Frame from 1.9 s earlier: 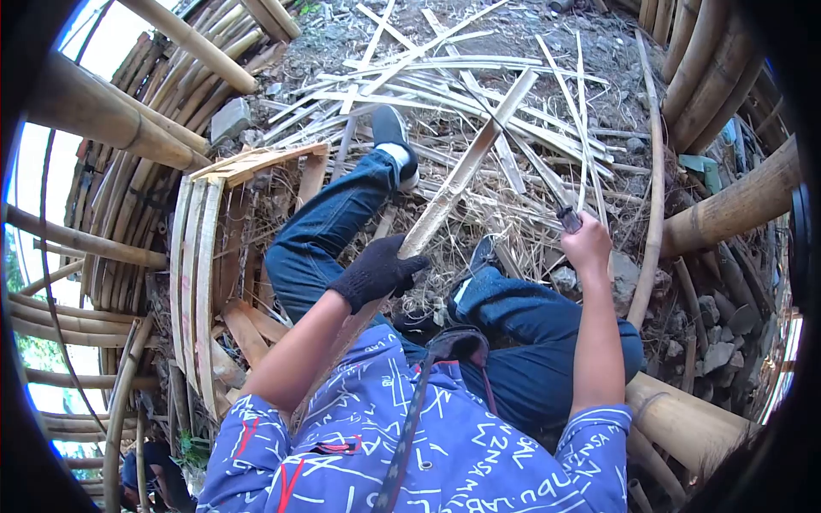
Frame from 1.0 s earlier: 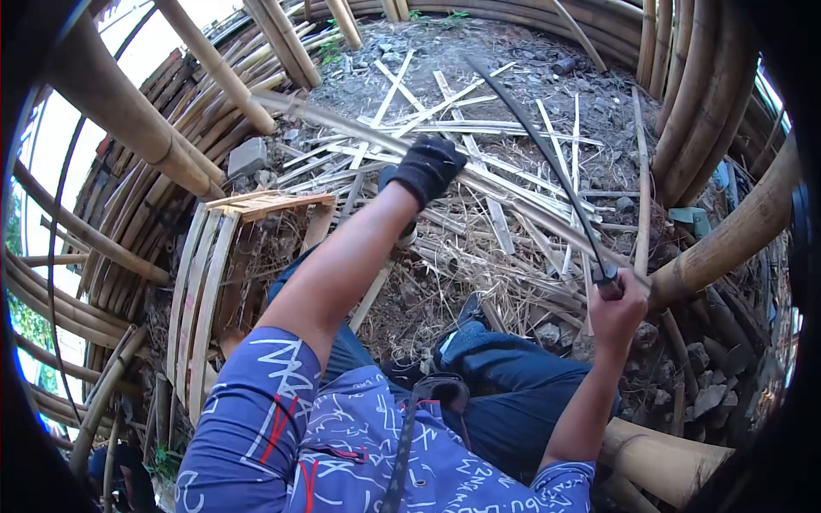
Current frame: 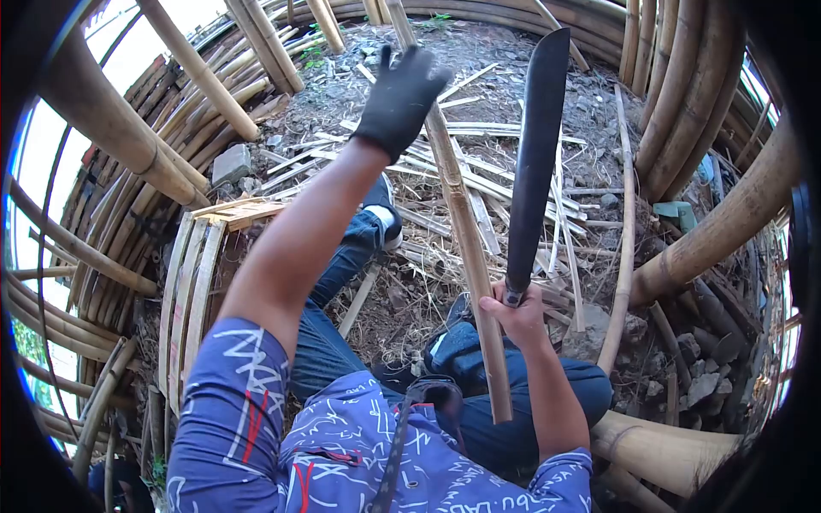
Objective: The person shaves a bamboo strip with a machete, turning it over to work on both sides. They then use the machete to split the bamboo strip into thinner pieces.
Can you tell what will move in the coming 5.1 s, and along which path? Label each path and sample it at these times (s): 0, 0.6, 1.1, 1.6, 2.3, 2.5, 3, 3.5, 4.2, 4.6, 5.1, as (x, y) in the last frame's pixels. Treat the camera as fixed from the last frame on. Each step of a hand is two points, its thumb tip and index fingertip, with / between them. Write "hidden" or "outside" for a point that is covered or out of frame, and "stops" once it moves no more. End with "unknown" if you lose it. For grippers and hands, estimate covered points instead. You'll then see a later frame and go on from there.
long flat bamboo strip: (453, 186) (451, 234) (388, 231) (407, 288) (403, 317) (406, 312) (407, 313) (407, 304) (399, 299) (406, 310) (407, 303)
machete: (535, 167) (493, 236) (459, 226) (396, 285) (400, 305) (391, 303) (374, 315) (380, 305) (388, 288) (387, 272) (457, 271)
left hand: (433, 91)/(444, 76) (462, 286)/(471, 291) (390, 280)/(381, 284) (368, 349)/(361, 338) (373, 368)/(364, 355) (375, 365)/(368, 351) (380, 359)/(371, 348) (386, 354)/(370, 345) (385, 342)/(374, 351) stops
right hand: (482, 296)/(498, 302) (472, 294)/(475, 292) (472, 305)/(475, 295) (460, 327)/(465, 320) (476, 323)/(479, 318) (465, 334)/(469, 327) (448, 335)/(453, 329) (458, 330)/(462, 324) (464, 324)/(466, 321) (462, 316)/(464, 312) (485, 302)/(487, 300)

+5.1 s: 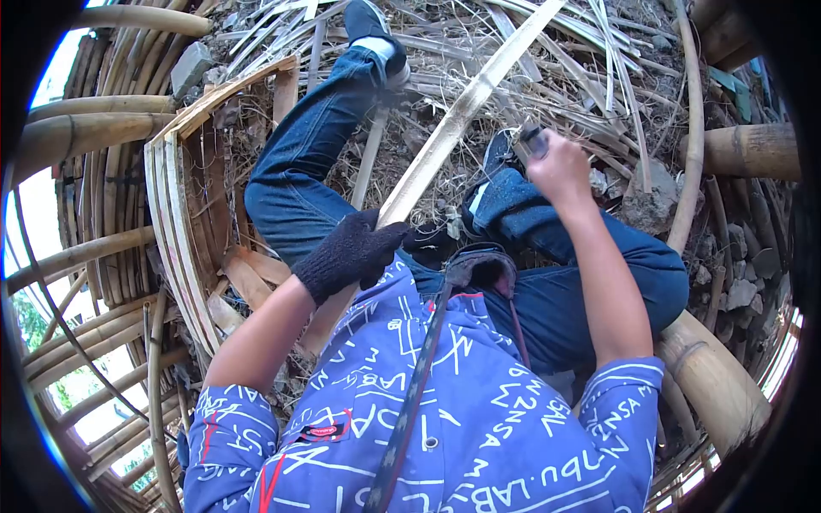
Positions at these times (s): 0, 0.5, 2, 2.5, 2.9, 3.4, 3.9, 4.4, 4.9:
long flat bamboo strip: (430, 156) (418, 163) (440, 160) (438, 166) (435, 171) (431, 167) (424, 166) (417, 169) (414, 170)
machete: (494, 103) (396, 148) (478, 89) (505, 95) (417, 99) (443, 89) (427, 103) (418, 116) (419, 109)
left hand: (407, 225)/(394, 238) (406, 216)/(395, 230) (382, 265)/(371, 260) (383, 253)/(370, 256) (392, 245)/(378, 243) (382, 253)/(367, 252) (381, 245)/(371, 247) (380, 242)/(367, 249) (376, 242)/(362, 253)
right hand: (538, 146)/(540, 142) (516, 178)/(520, 171) (538, 163)/(545, 168) (537, 157)/(542, 164) (504, 181)/(514, 184) (523, 165)/(528, 160) (500, 167)/(519, 170) (501, 167)/(525, 170) (508, 157)/(531, 160)

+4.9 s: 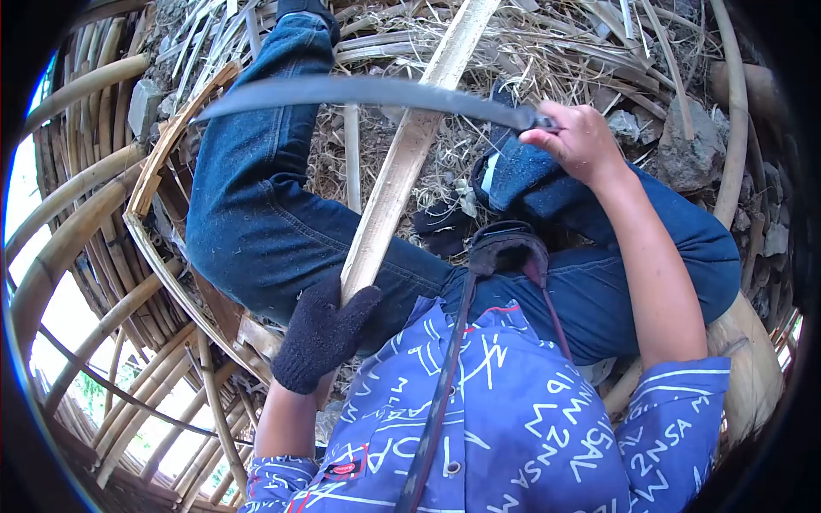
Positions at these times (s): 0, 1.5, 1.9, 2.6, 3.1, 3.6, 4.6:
long flat bamboo strip: (398, 177) (427, 118) (418, 115) (407, 118) (403, 121) (409, 102) (430, 65)
machete: (382, 92) outside (428, 9) (413, 18) (396, 44) (427, 25) (433, 25)
left hand: (372, 288)/(362, 293) (369, 287)/(361, 283) (372, 271)/(365, 281) (372, 272)/(365, 271) (370, 273)/(362, 272) (370, 271)/(368, 269) (372, 270)/(369, 268)
right hand: (518, 136)/(548, 126) (569, 34)/(586, 59) (515, 65)/(549, 81) (513, 68)/(548, 83) (498, 85)/(537, 91) (505, 63)/(545, 85) (522, 48)/(554, 69)

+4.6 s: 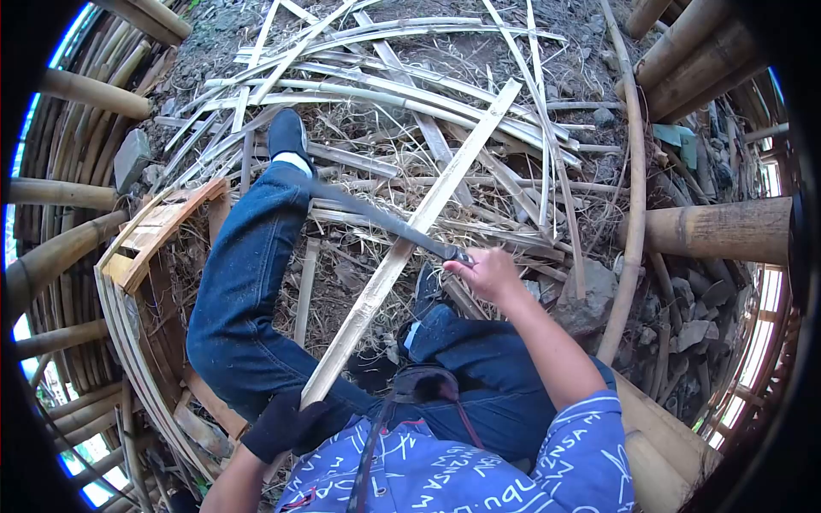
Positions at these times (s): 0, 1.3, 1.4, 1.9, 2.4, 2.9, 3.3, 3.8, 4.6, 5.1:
long flat bamboo strip: (382, 280) (393, 276) (387, 290) (418, 353) (418, 353) (428, 330) (435, 300) (439, 278) (411, 376) (367, 495)
machete: (389, 223) (420, 197) (400, 232) (467, 200) (463, 189) (526, 274) (526, 274) (507, 191) (538, 188) (576, 180)
left hand: (327, 403)/(321, 399) (319, 405)/(315, 401) (316, 413)/(312, 408) (292, 415)/(283, 409) (367, 366)/(344, 338) (371, 377)/(351, 348) (383, 387)/(365, 356) (397, 358)/(385, 369) (358, 419)/(347, 429) (324, 478)/(318, 486)
right hand: (448, 256)/(470, 264) (487, 251)/(503, 254) (476, 264)/(499, 264) (499, 252)/(514, 264) (486, 276)/(502, 252) unknown

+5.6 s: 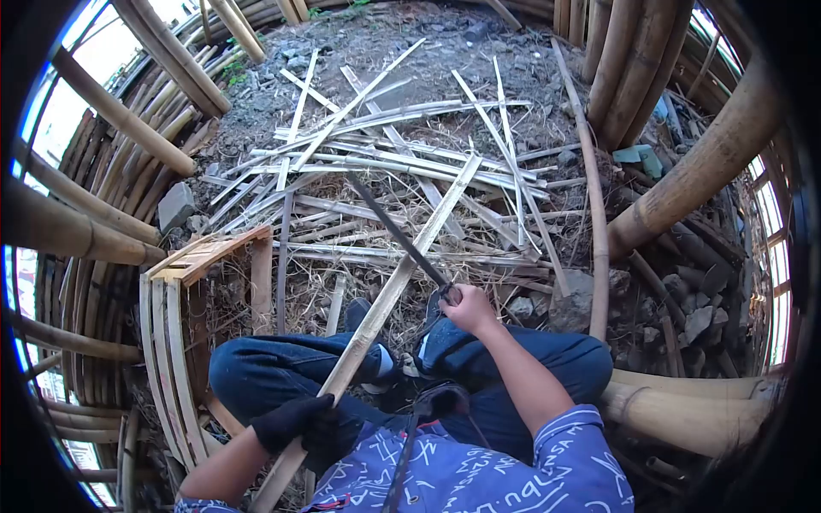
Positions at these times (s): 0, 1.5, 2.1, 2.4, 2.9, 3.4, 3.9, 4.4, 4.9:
long flat bamboo strip: (382, 308) (387, 274) (386, 280) (386, 284) (385, 287) (381, 289) (379, 295) (382, 285) (380, 293)
machete: (402, 239) (410, 242) (414, 231) (420, 226) (416, 231) (394, 258) (415, 234) (410, 244) (405, 250)
right hand: (444, 298)/(456, 297) (471, 288)/(476, 286) (468, 270)/(473, 263) (478, 267)/(481, 257) (476, 273)/(474, 262) (464, 284)/(461, 276) (470, 274)/(466, 263) (472, 282)/(467, 269) (467, 284)/(463, 275)

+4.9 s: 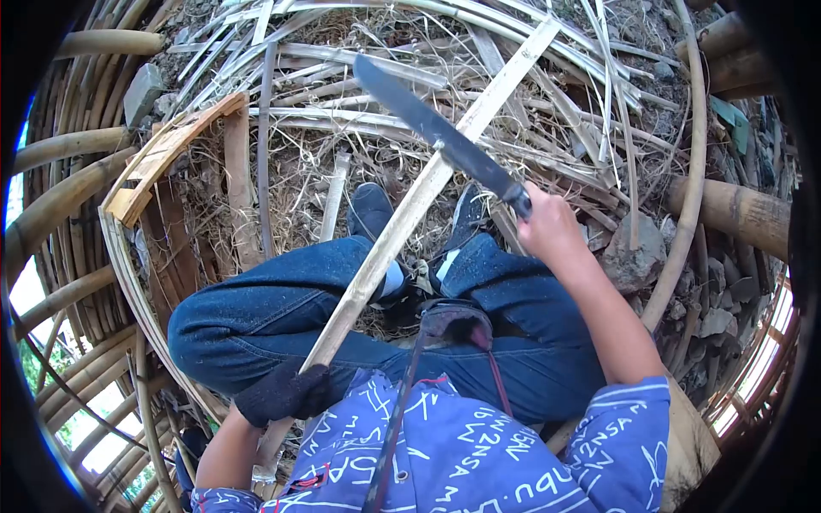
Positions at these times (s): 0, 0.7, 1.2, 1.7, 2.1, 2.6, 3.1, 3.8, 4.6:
long flat bamboo strip: (399, 227) (391, 242) (392, 243) (389, 245) (386, 251) (381, 257) (380, 256) (380, 252) (377, 260)
machete: (443, 136) (448, 117) (437, 114) (435, 120) (421, 139) (406, 141) (408, 157) (462, 118) (448, 127)
left hand: (322, 361)/(324, 388) (326, 364)/(326, 390) (329, 366)/(324, 392) (324, 364)/(324, 389) (324, 365)/(322, 390) (328, 359)/(327, 387) (328, 359)/(328, 384) (319, 355)/(308, 383) (322, 356)/(312, 384)
right hand: (529, 211)/(525, 194) (526, 197)/(526, 176) (532, 189)/(531, 166) (527, 192)/(525, 174) (516, 212)/(513, 189) (513, 209)/(509, 189) (508, 221)/(506, 200) (505, 173)/(525, 174) (496, 178)/(515, 176)

